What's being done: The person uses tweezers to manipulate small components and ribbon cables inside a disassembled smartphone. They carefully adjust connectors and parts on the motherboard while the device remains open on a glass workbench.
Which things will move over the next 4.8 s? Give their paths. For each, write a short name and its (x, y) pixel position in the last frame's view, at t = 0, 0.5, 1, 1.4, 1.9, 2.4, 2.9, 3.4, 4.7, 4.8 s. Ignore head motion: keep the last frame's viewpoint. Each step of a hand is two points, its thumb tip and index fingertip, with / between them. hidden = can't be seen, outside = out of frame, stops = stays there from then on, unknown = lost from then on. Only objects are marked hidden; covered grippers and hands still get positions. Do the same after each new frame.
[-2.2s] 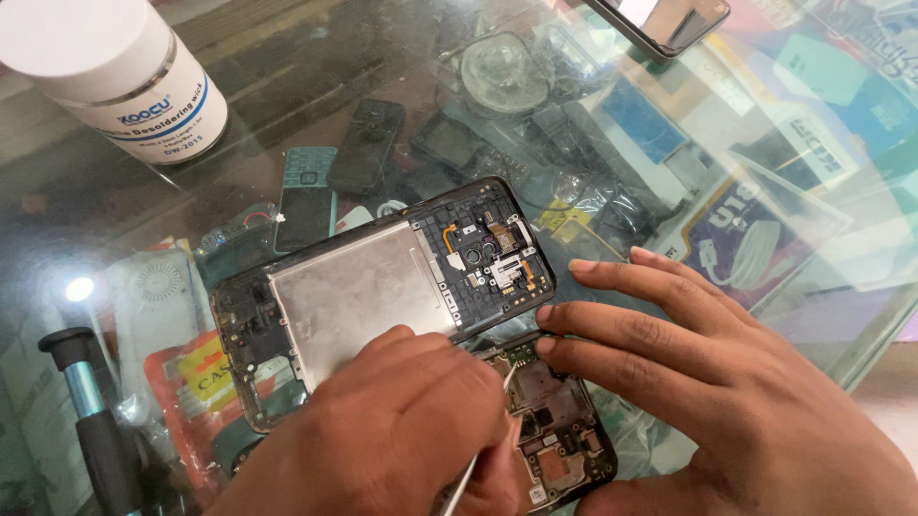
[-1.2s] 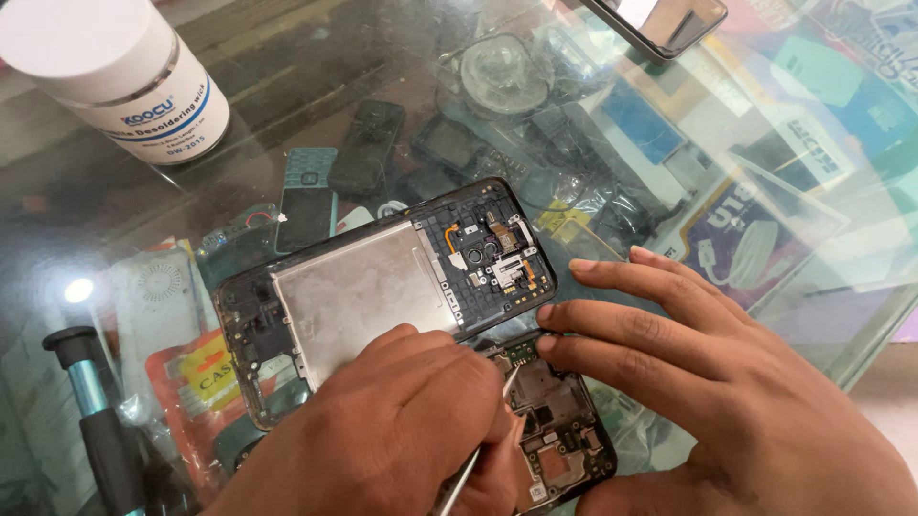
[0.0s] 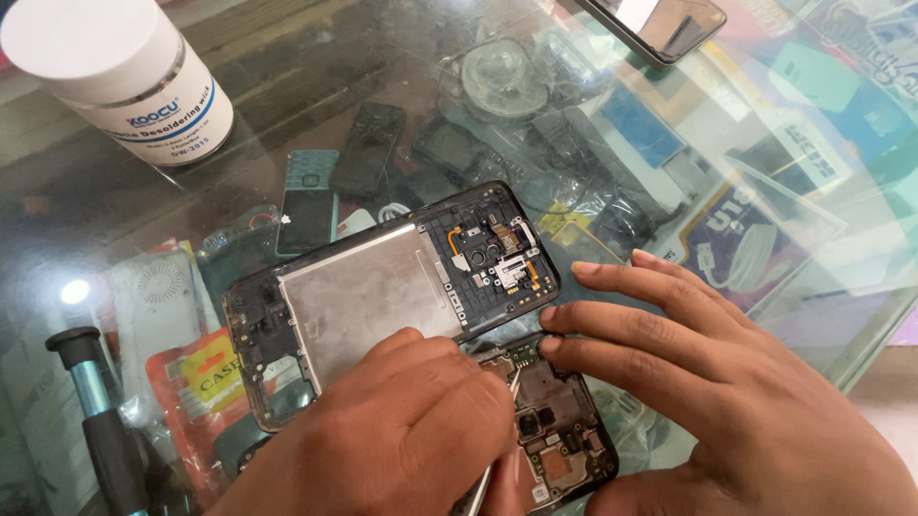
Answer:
metal tweezers: (483, 484) (518, 419) (512, 408) (509, 391) (458, 421) (455, 427) (455, 431) (456, 434) (463, 435) (463, 429)
black phone back frame with silver plate: (390, 301) (383, 305) (361, 271) (375, 280) (360, 275) (371, 279) stops
left hand: (502, 459)/(500, 406) (523, 501)/(503, 481) (498, 473)/(469, 459) (503, 454)/(485, 431) (472, 388)/(449, 384) (470, 393)/(436, 400) (470, 400)/(444, 399) (468, 407)/(453, 397) (486, 405)/(465, 392) (490, 409)/(469, 396)
right hand: (592, 514)/(553, 349) (539, 261)/(484, 183) (521, 279)/(519, 208) (538, 289)/(515, 270) (522, 288)/(485, 275) (533, 292)/(496, 283) (528, 296)/(503, 267) (526, 289)/(396, 216) (530, 288)/(405, 224) (527, 286)/(394, 225)

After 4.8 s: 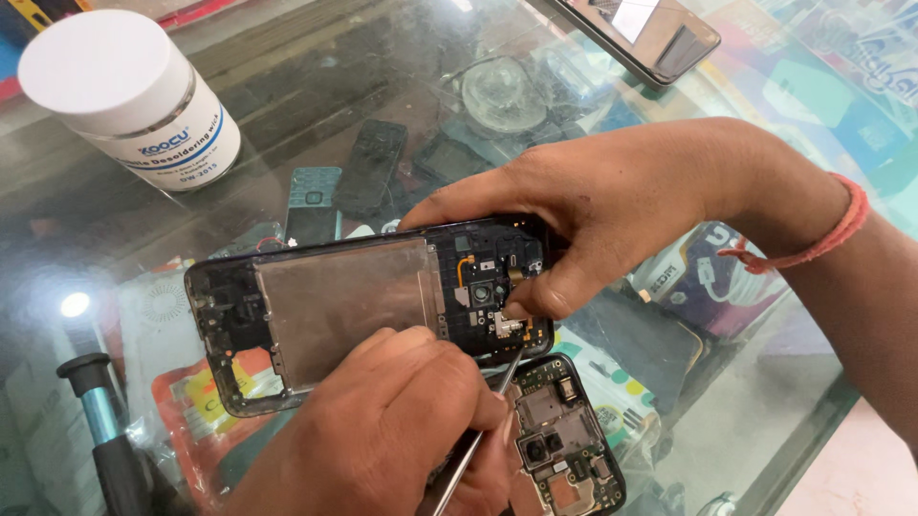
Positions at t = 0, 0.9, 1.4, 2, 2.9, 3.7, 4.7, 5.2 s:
black phone back frame with silver plate: (372, 310) (375, 312) (375, 311) (375, 310) (391, 319) (391, 319) (384, 314) (382, 318)
left hand: (492, 437)/(471, 425) (504, 436)/(481, 421) (507, 436)/(482, 416) (506, 435)/(477, 415) (515, 427)/(497, 411) (512, 430)/(493, 417) (492, 436)/(478, 431) (497, 436)/(479, 421)
right hand: (530, 310)/(396, 247) (528, 309)/(404, 247) (523, 310)/(395, 249) (532, 306)/(416, 238) (624, 219)/(633, 139) (713, 214)/(714, 166) (538, 303)/(551, 247) (535, 334)/(482, 266)

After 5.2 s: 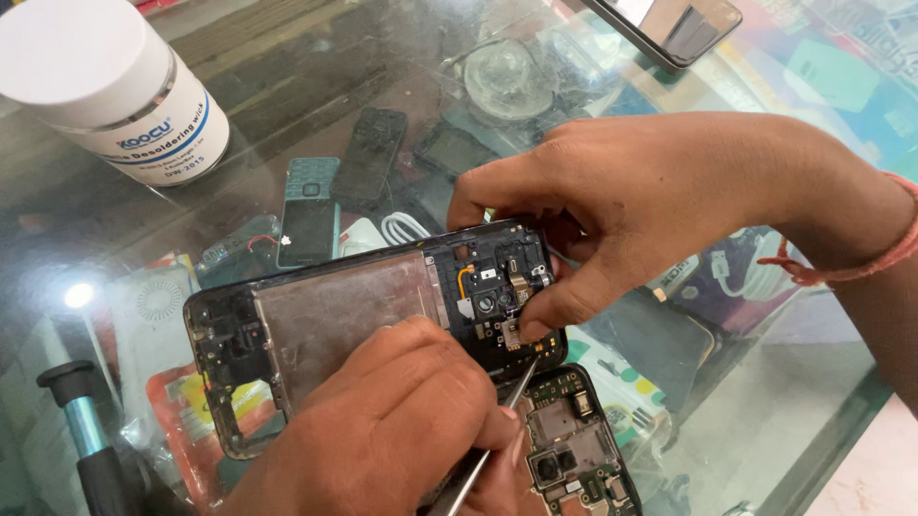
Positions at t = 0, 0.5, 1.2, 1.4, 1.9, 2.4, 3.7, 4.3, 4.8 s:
metal tweezers: (476, 469) (477, 465) (480, 467) (480, 466) (477, 468) (462, 461) (477, 461) (473, 457) (513, 394)
left hand: (498, 444)/(479, 430) (508, 450)/(484, 437) (508, 450)/(481, 441) (509, 446)/(469, 444) (508, 439)/(470, 440) (490, 433)/(465, 433) (502, 431)/(469, 438) (503, 428)/(469, 430) (502, 420)/(468, 434)
right hand: (539, 334)/(484, 260) (539, 334)/(489, 264) (533, 330)/(461, 257) (534, 317)/(458, 258) (525, 322)/(465, 263) (537, 308)/(457, 252) (542, 308)/(501, 288) (546, 305)/(497, 285) (545, 307)/(491, 280)

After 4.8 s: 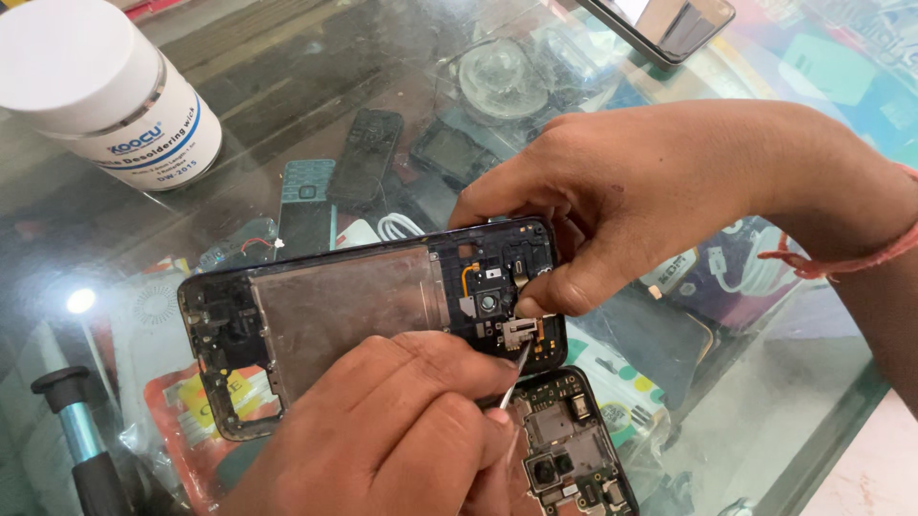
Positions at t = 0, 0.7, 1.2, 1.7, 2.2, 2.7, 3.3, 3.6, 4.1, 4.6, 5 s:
metal tweezers: (508, 394) (498, 406) (438, 461) (448, 464) (459, 466) (445, 458) (462, 455) (457, 455) (452, 469) (450, 482) (501, 386)
black phone back frame with silver plate: (373, 317) (373, 317) (366, 312) (372, 296) (372, 296) (379, 293) stops
left hand: (498, 421)/(463, 436) (487, 427)/(460, 435) (539, 442)/(470, 394) (457, 469)/(469, 404) (502, 448)/(489, 424) (460, 413)/(448, 430) (470, 421)/(463, 414) (470, 419)/(457, 413) (470, 427)/(462, 420) (471, 430)/(463, 422) (482, 440)/(469, 416)
right hand: (540, 305)/(485, 278) (537, 308)/(479, 276) (545, 309)/(476, 282) (554, 307)/(474, 288) (557, 302)/(464, 275) (552, 302)/(453, 265) (556, 319)/(463, 271) (550, 322)/(453, 266) (556, 315)/(458, 263) (559, 314)/(453, 252) (566, 305)/(449, 252)

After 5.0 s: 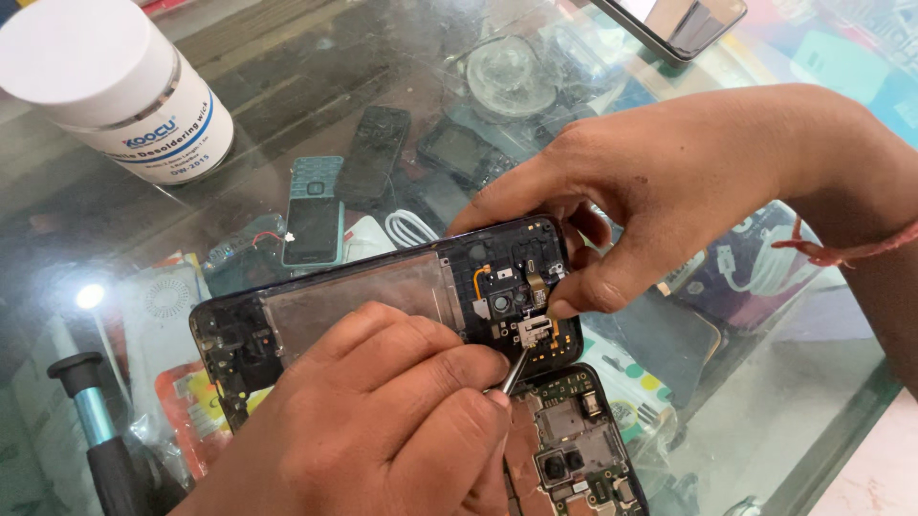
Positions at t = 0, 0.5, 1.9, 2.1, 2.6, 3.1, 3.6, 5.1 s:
metal tweezers: (509, 381) (507, 378) (510, 378) (509, 380) (508, 384) (511, 380) (454, 468) (460, 506)
black phone back frame with silver plate: (389, 294) (387, 292) (383, 305) (383, 306) (387, 301) (385, 300) (380, 303) (395, 325)
left hand: (491, 434)/(477, 410) (487, 445)/(475, 410) (485, 434)/(482, 408) (484, 438)/(479, 408) (481, 437)/(482, 409) (482, 445)/(486, 400) (481, 429)/(481, 401) (497, 491)/(492, 443)
right hand: (574, 302)/(458, 250) (578, 300)/(461, 249) (567, 303)/(449, 253) (565, 303)/(449, 249) (578, 295)/(450, 244) (566, 304)/(447, 247) (559, 302)/(440, 253) (559, 348)/(443, 273)

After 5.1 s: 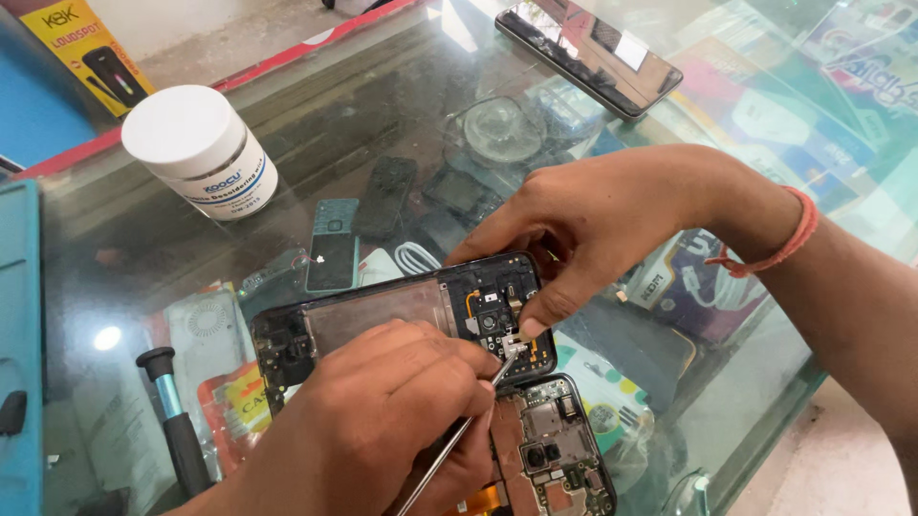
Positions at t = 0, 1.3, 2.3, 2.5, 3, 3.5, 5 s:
metal tweezers: (449, 447) (405, 452) (388, 465) (388, 463) (387, 457) (378, 455) (374, 460)
left hand: (478, 440)/(474, 399) (479, 419)/(470, 392) (480, 426)/(476, 387) (481, 423)/(474, 390) (479, 417)/(471, 393) (473, 415)/(473, 397) (466, 417)/(464, 405)
right hand: (534, 339)/(443, 282) (565, 450)/(538, 332) (568, 454)/(554, 371) (567, 457)/(553, 373) (568, 456)/(554, 373) (564, 457)/(544, 362) (559, 462)/(536, 340)

